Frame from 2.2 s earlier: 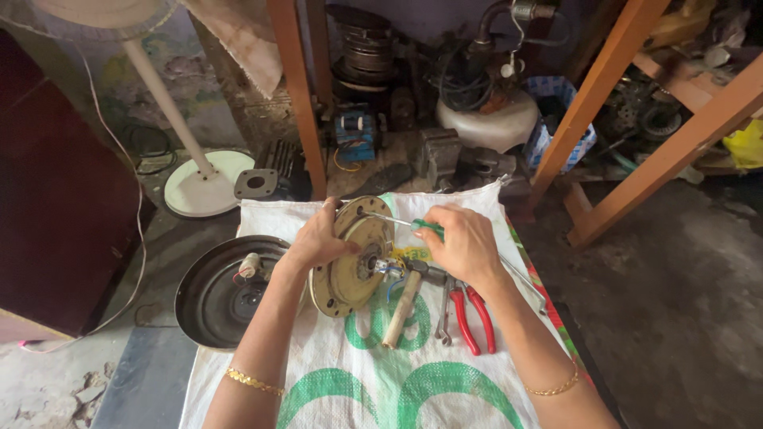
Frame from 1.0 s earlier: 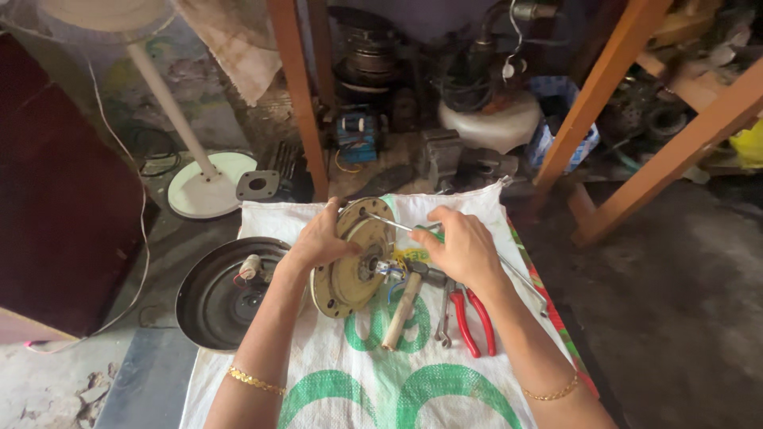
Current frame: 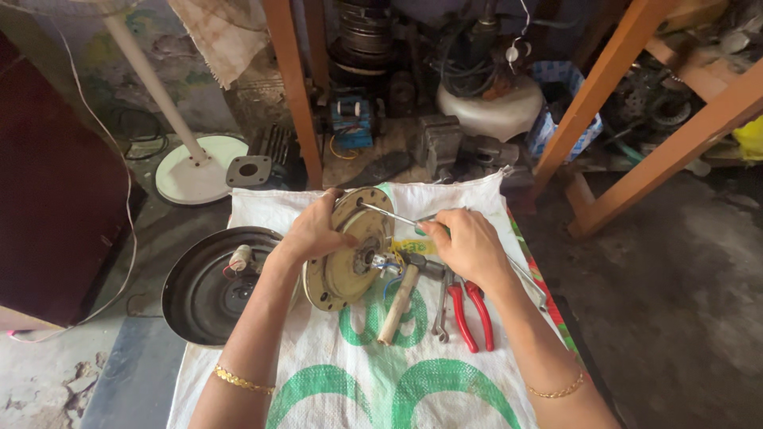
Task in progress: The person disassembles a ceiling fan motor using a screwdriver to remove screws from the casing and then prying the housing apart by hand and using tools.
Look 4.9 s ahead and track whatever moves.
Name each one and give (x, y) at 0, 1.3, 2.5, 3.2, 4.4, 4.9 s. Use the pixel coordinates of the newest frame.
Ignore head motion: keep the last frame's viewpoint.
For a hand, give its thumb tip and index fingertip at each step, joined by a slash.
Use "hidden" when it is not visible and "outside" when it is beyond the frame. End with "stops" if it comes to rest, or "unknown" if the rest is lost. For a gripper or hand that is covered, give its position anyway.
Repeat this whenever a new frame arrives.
green-handled screwdriver: (415, 224) (418, 226) (416, 226) (420, 224) (436, 229) (411, 305)
right hand: (420, 227)/(432, 229) (427, 235)/(431, 221) (422, 230)/(432, 225) (425, 232)/(433, 220) (437, 241)/(453, 229) (378, 186)/(388, 197)

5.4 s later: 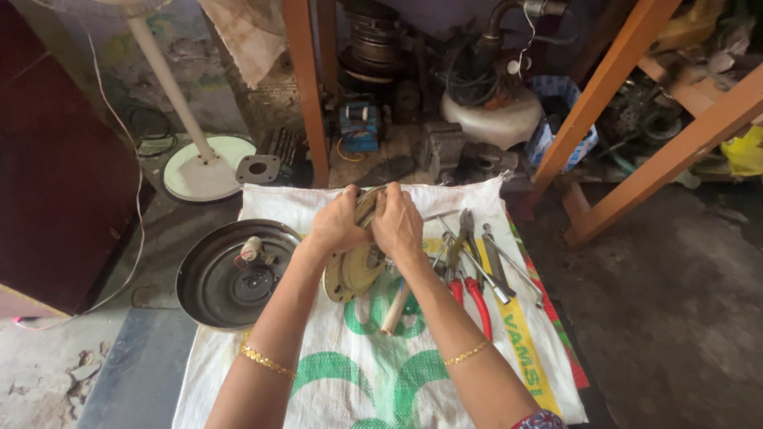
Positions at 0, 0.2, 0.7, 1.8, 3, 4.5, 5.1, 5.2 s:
green-handled screwdriver: (414, 300) (414, 300) (414, 300) (414, 300) (414, 300) (412, 242) stops
left hand: (372, 232)/(356, 190) (372, 234)/(357, 194) (378, 240)/(363, 193) (379, 240)/(361, 192) (377, 239)/(364, 186) (357, 242)/(355, 191) stops
right hand: (380, 193)/(387, 194) (382, 197)/(386, 199) (396, 203)/(401, 199) (384, 201)/(393, 204) (393, 208)/(392, 201) (430, 250)/(429, 246) (426, 245)/(424, 245) (425, 245)/(425, 247)

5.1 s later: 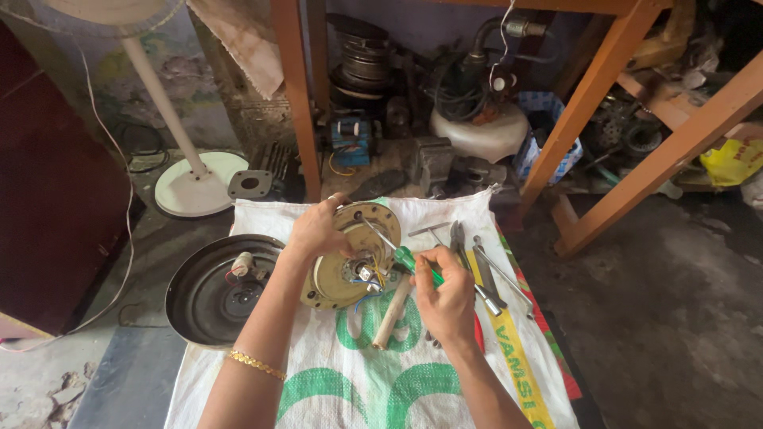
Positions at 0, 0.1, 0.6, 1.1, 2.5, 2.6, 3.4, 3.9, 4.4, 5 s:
green-handled screwdriver: (403, 255) (404, 255) (405, 253) (405, 254) (398, 239) (398, 239) (395, 238) (399, 233) (403, 229) (397, 229)
left hand: (349, 254)/(347, 205) (349, 253)/(346, 200) (349, 254)/(348, 204) (351, 253)/(348, 204) (347, 253)/(338, 199) (347, 254)/(339, 198) (348, 254)/(337, 196) stops
right hand: (418, 259)/(417, 259) (418, 259)/(417, 261) (423, 257)/(418, 257) (421, 258)/(419, 260) (401, 255)/(410, 240) (395, 251)/(415, 235) (403, 250)/(410, 237) (406, 243)/(416, 234) (409, 225)/(429, 229) (403, 227)/(418, 224)

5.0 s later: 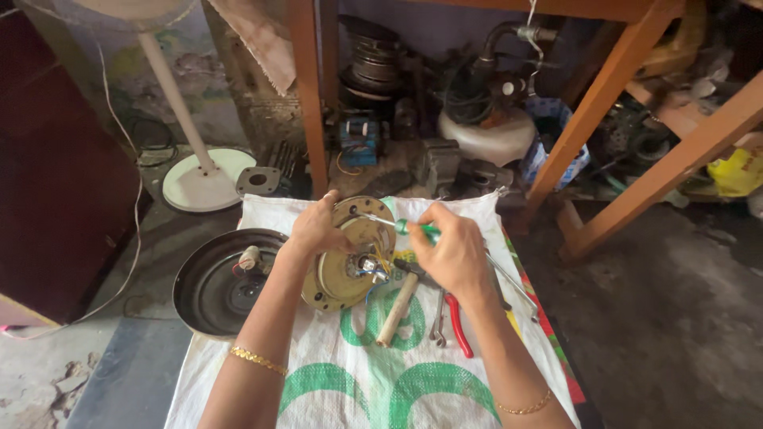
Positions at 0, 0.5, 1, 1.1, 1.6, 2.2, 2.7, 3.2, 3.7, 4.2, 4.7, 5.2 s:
green-handled screwdriver: (402, 226) (403, 226) (402, 227) (402, 227) (403, 232) (409, 237) (411, 240) (419, 271) (413, 310) stops
left hand: (351, 251)/(335, 194) (350, 252)/(335, 195) (349, 251)/(332, 193) (349, 252)/(332, 195) (349, 252)/(332, 194) (349, 252)/(334, 194) (351, 252)/(336, 193) (353, 253)/(342, 198) (359, 253)/(350, 207) stops
right hand: (407, 226)/(422, 223) (416, 224)/(430, 220) (406, 233)/(426, 225) (408, 238)/(422, 227) (411, 237)/(416, 230) (414, 249)/(424, 238) (414, 247)/(420, 240) (424, 269)/(433, 261) (367, 221)/(378, 218) (372, 215)/(379, 216) stops

